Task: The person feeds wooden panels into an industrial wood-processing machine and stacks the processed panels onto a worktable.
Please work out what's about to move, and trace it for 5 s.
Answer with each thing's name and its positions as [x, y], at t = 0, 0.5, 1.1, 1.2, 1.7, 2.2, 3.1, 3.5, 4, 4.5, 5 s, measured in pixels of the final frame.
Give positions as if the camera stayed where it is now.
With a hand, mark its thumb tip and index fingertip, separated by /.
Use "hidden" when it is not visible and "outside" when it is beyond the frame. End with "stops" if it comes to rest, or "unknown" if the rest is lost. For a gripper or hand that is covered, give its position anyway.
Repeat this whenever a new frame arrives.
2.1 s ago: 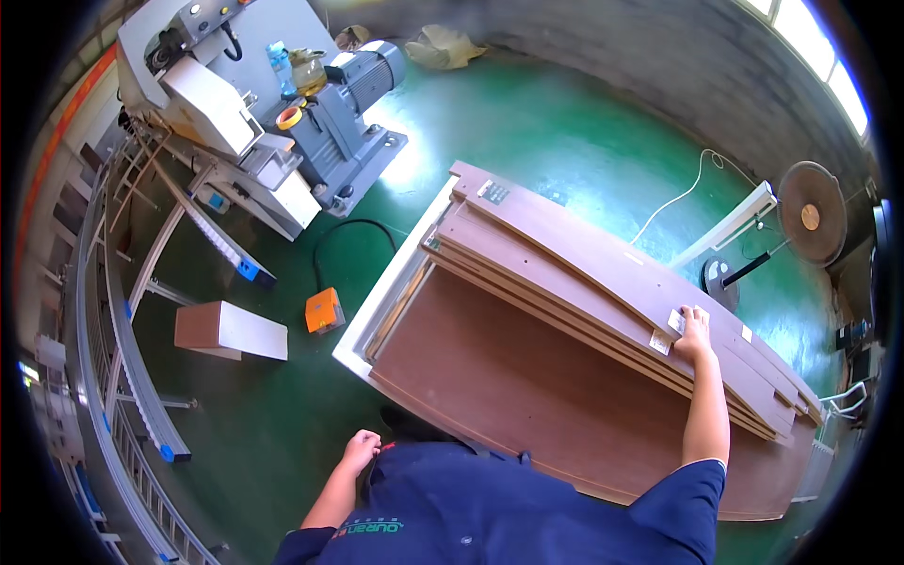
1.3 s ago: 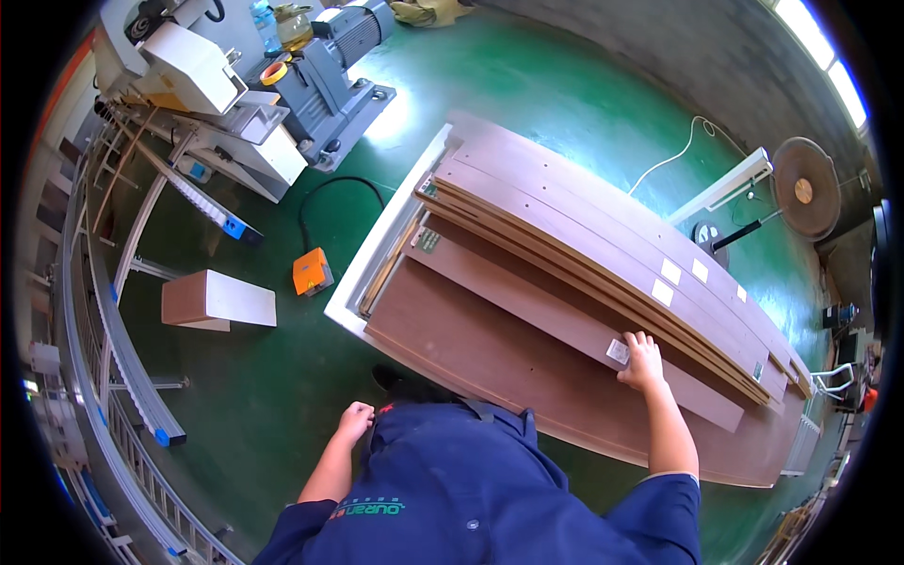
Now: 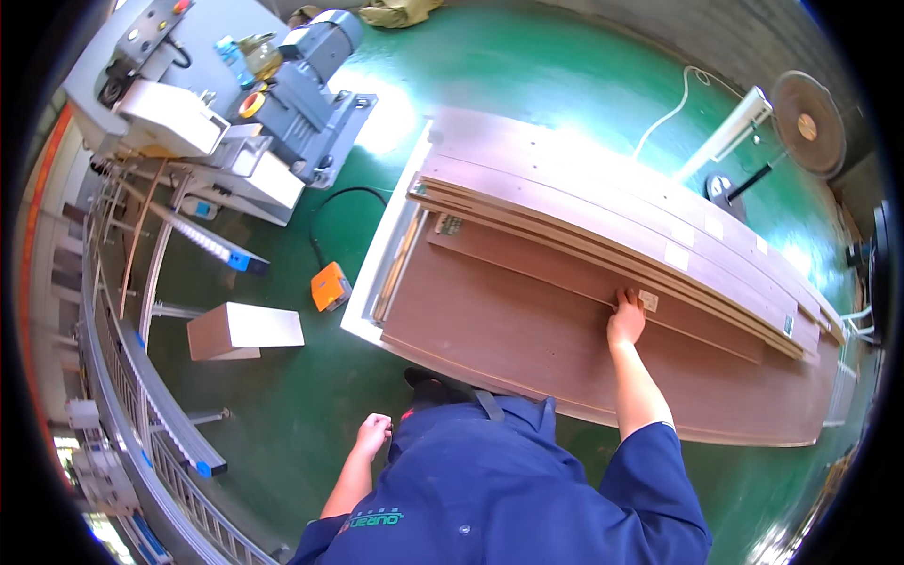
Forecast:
long brown wooden strip with green sticker: [610, 284] [595, 279] [587, 275] [580, 272] [589, 280] stops
long brown wooden strip with white label: [137, 233] [137, 233] [137, 233] [137, 233] [137, 233] [104, 253] [104, 247] [298, 266] [486, 146] [590, 96] [582, 124]
left hand: [387, 419]/[390, 420] [385, 421]/[387, 422] [372, 440]/[374, 445] [363, 436]/[366, 440] [173, 296]/[193, 294] [157, 291]/[166, 285] [175, 303]/[191, 290] [279, 265]/[306, 255] [363, 189]/[386, 189] [443, 295]/[440, 290] [431, 313]/[427, 308]
right hand: [620, 311]/[621, 292] [598, 300]/[599, 283] [611, 297]/[610, 278] [611, 299]/[610, 279] [480, 311]/[483, 286] [337, 303]/[344, 289] [254, 254]/[231, 223] [440, 291]/[413, 249] [627, 238]/[615, 195] [683, 145]/[673, 116] [673, 177]/[662, 153]

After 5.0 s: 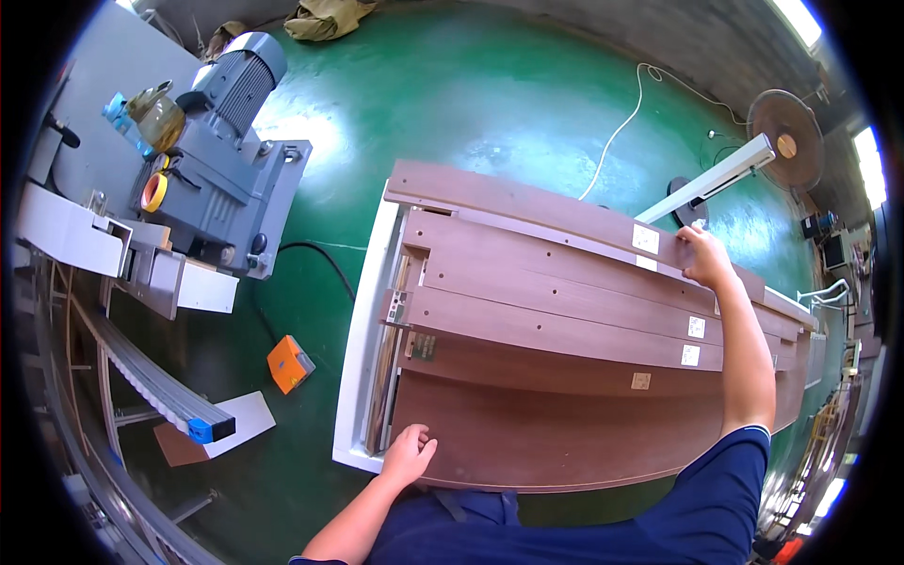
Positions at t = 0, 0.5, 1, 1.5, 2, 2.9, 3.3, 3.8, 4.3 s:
long brown wooden strip with white label: [610, 226] [606, 247] [617, 244] [550, 315] stops
long brown wooden strip with white label: [38, 353] [38, 353] [38, 353] [38, 353] [38, 353] [168, 393] [203, 388] [374, 288] [637, 246]
left hand: [434, 442]/[426, 432] [432, 438]/[423, 429] [428, 439]/[420, 431] [383, 453]/[379, 448] [248, 475]/[263, 468] [132, 448]/[136, 433] [143, 470]/[145, 441] [291, 492]/[303, 476] [350, 505]/[354, 503]
right hand: [691, 269]/[682, 240] [702, 264]/[687, 251] [631, 258]/[634, 247] [638, 239]/[638, 224] [463, 394]/[455, 379] [206, 439]/[189, 418] [168, 443]/[139, 423] [474, 348]/[455, 303] [660, 260]/[670, 228]

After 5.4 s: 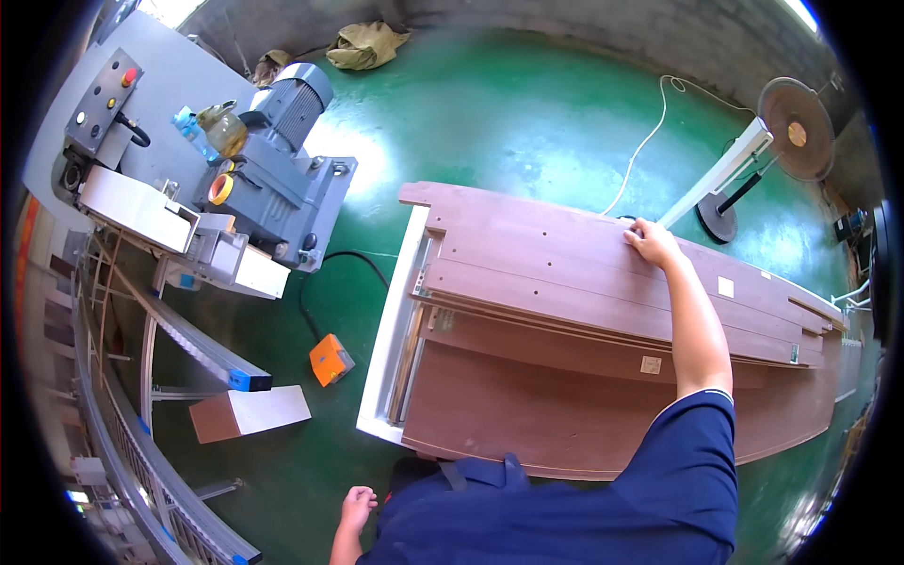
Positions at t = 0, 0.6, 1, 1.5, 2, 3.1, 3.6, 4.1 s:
long brown wooden strip with white label: [614, 232] [626, 227] [550, 227] stops
long brown wooden strip with white label: [109, 353] [109, 353] [109, 353] [109, 353] [109, 353] [167, 376] [185, 389] [261, 376]
left hand: [369, 490]/[370, 491] [379, 504]/[382, 505] [385, 482]/[386, 483] [357, 478]/[359, 479] [316, 499]/[320, 501] [336, 513]/[342, 511] [318, 506]/[325, 506] [181, 473]/[180, 455]
right hand: [626, 239]/[634, 232] [645, 227]/[656, 225] [589, 256]/[592, 243] [446, 373]/[444, 358] [236, 389]/[222, 378] [163, 353]/[151, 348] [184, 380]/[175, 373] [239, 391]/[225, 380]

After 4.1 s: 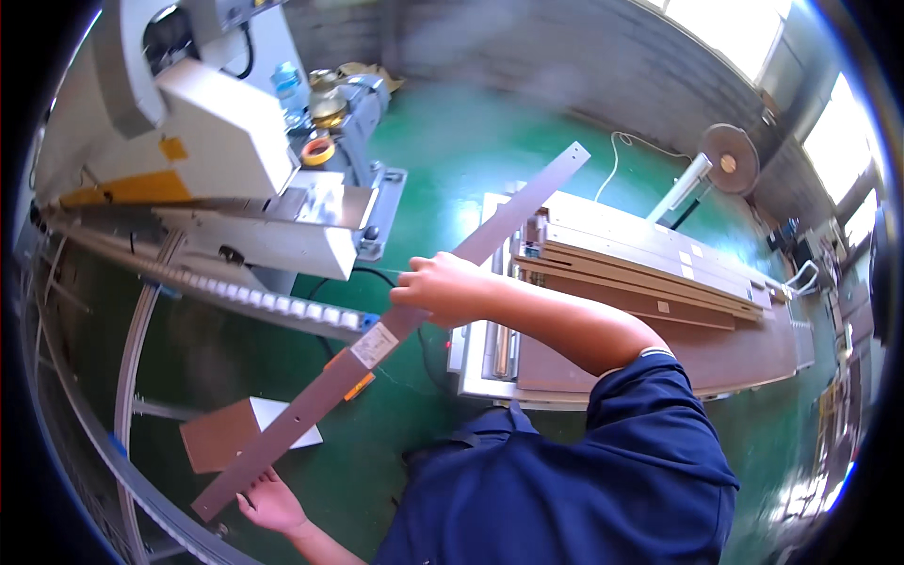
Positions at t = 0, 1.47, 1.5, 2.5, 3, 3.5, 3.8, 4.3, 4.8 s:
long brown wooden strip with white label: [393, 328] [690, 214] [690, 213] [654, 205] [646, 215] [657, 226] [654, 225] [648, 224] [612, 211]
left hand: [236, 494]/[234, 464] [600, 169]/[597, 175] [602, 169]/[599, 175] [496, 398]/[497, 403] [500, 449]/[499, 451] [496, 453]/[494, 454] [499, 447]/[496, 451] [502, 438]/[500, 440] [509, 443]/[508, 445]
right hand: [433, 308]/[411, 300] [691, 235]/[688, 219] [691, 234]/[689, 218] [649, 223]/[646, 206] [626, 219]/[626, 213] [649, 221]/[653, 227] [646, 221]/[648, 228] [642, 222]/[642, 224] [611, 236]/[613, 223]

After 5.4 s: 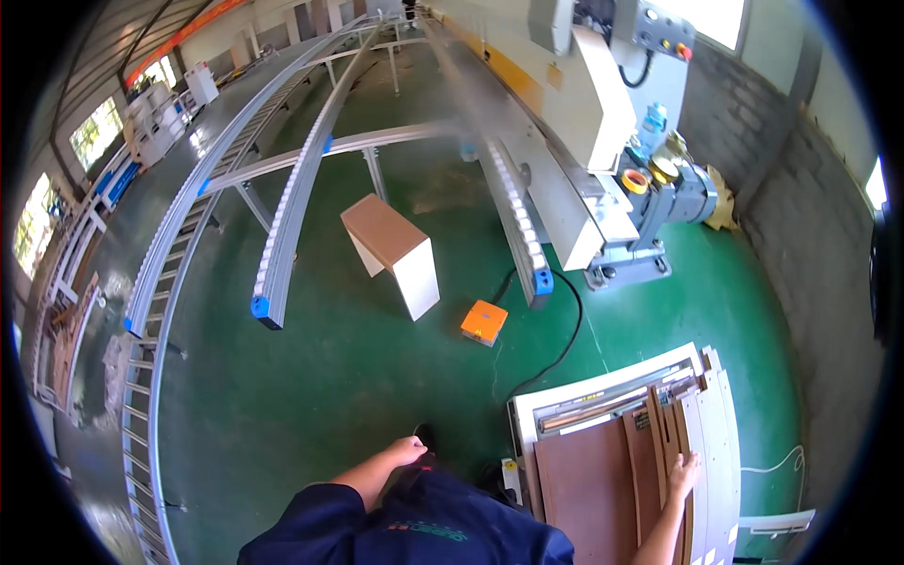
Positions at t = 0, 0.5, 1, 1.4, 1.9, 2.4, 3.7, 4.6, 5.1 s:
left hand: [427, 448]/[422, 450] [376, 424]/[374, 427] [349, 404]/[351, 406] [264, 297]/[255, 286] [279, 288]/[268, 270] [278, 288]/[267, 271] [274, 285]/[259, 273] stops
right hand: [680, 458]/[693, 452] [524, 417]/[533, 409] [530, 450]/[547, 438] [528, 446]/[540, 440] [533, 446]/[541, 441] [529, 445]/[537, 440] [529, 442]/[537, 438] [543, 421]/[546, 420] [596, 319]/[586, 318]

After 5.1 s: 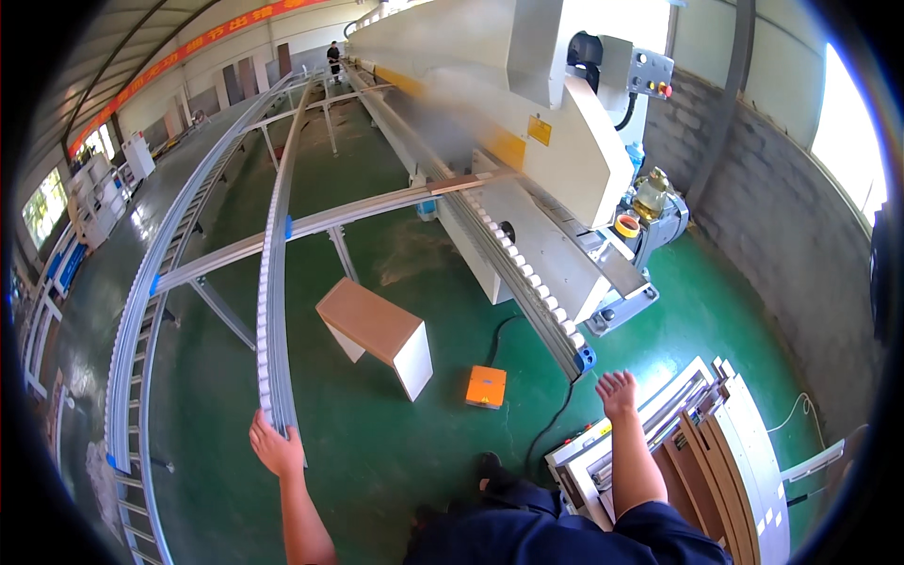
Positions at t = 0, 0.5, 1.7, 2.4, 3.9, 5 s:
short brown wooden strip with white label: [470, 182] [470, 182] [568, 220] [639, 258] [434, 493] [435, 488]
left hand: [286, 428]/[260, 411] [280, 433]/[257, 416] [271, 438]/[252, 419] [471, 330]/[460, 295] [417, 521]/[407, 532] [426, 510]/[417, 524]
right hand: [626, 370]/[612, 371] [596, 284]/[574, 288] [547, 256]/[545, 257] [590, 308]/[590, 300] [606, 326]/[598, 324] [614, 336]/[600, 333]

